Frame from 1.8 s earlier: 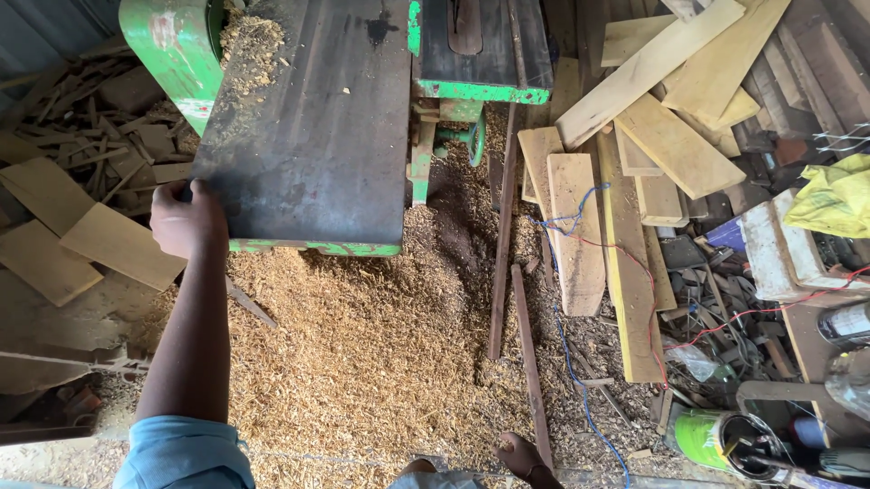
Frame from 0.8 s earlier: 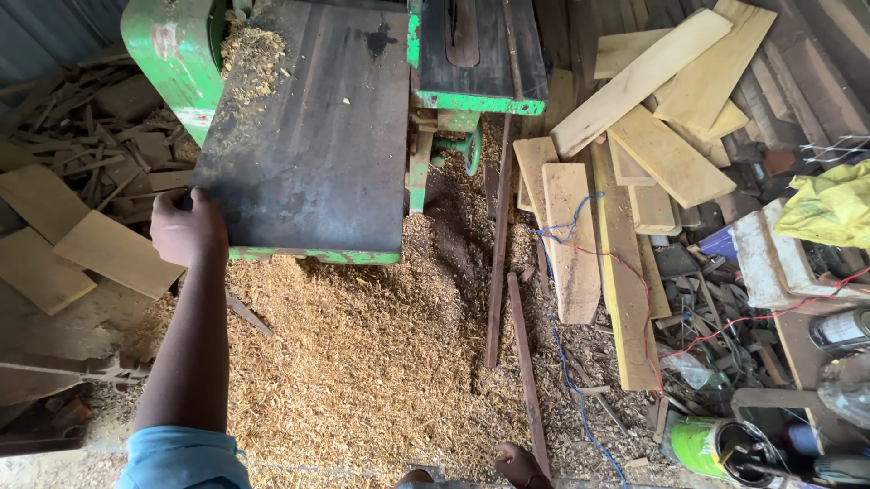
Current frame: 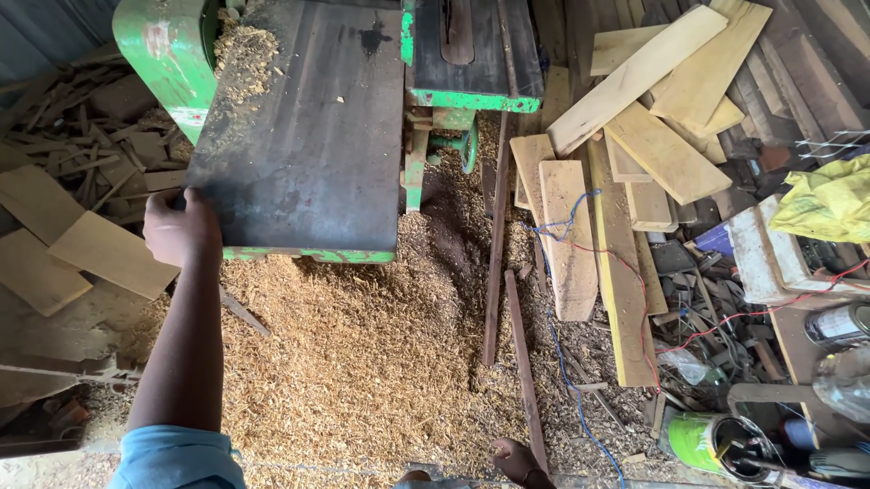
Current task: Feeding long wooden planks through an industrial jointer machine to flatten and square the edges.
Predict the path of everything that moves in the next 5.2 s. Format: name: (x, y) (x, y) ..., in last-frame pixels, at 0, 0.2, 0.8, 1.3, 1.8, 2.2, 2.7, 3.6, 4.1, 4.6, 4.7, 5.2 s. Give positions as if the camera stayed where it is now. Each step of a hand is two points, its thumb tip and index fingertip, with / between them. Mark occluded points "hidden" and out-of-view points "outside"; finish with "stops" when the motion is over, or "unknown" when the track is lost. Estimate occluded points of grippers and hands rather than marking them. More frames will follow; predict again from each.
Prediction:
left hand: (190, 193)/(178, 199) (190, 192)/(178, 198) (179, 194)/(169, 197) (181, 197)/(169, 203) (177, 199)/(167, 203) (174, 197)/(162, 202) (178, 200)/(169, 206) (175, 203)/(168, 206) (178, 202)/(167, 211) (182, 202)/(175, 208) stops

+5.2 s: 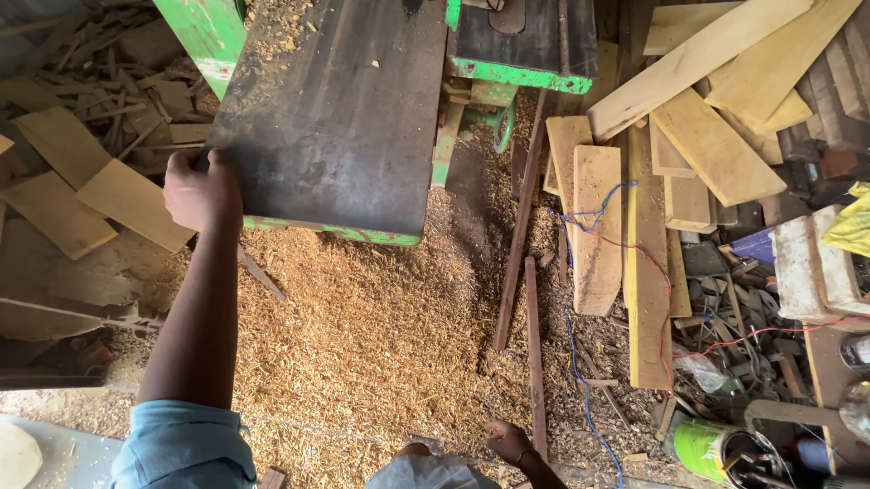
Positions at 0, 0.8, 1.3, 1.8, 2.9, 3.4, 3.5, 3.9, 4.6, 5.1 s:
long wooden plank: hidden (483, 11) (483, 11) (483, 11) (490, 11) (491, 10) (492, 9) (494, 1) (498, 10) (505, 21)
left hand: (213, 157)/(203, 162) (215, 161)/(204, 167) (211, 162)/(201, 163) (214, 160)/(202, 161) (230, 150)/(216, 152) (229, 150)/(218, 149) (230, 149)/(218, 148) (232, 143)/(221, 145) (231, 143)/(221, 144) (238, 145)/(228, 146)
right hand: (482, 441)/(485, 426) (483, 441)/(488, 427) (475, 339)/(479, 326) (490, 101)/(504, 82) (463, 89)/(498, 32) (463, 99)/(493, 53) (464, 99)/(493, 54) (467, 96)/(496, 57) (471, 94)/(505, 67) (506, 42)/(520, 57)

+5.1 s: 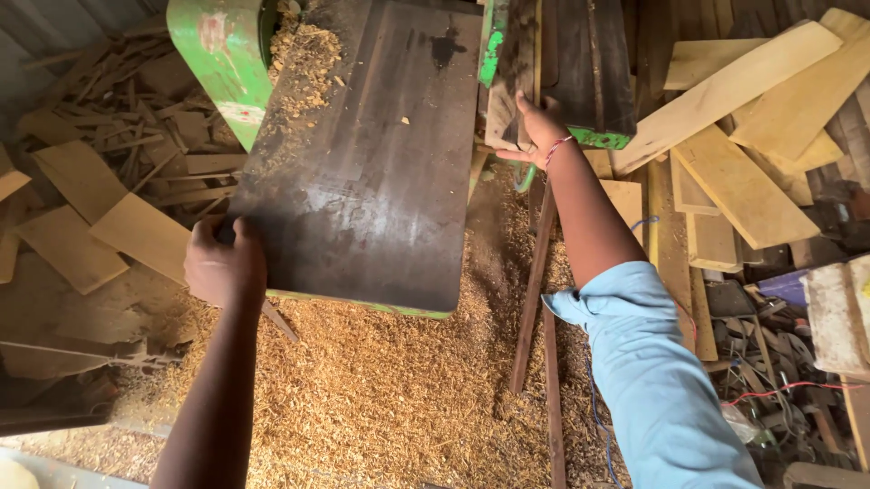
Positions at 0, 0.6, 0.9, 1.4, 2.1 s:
long wooden plank: (517, 71) (515, 81) (515, 82) (515, 91) (515, 103)
right hand: (518, 92)/(531, 102) (516, 96)/(538, 85) (516, 107)/(538, 94) (517, 124)/(541, 107) (510, 156)/(535, 138)

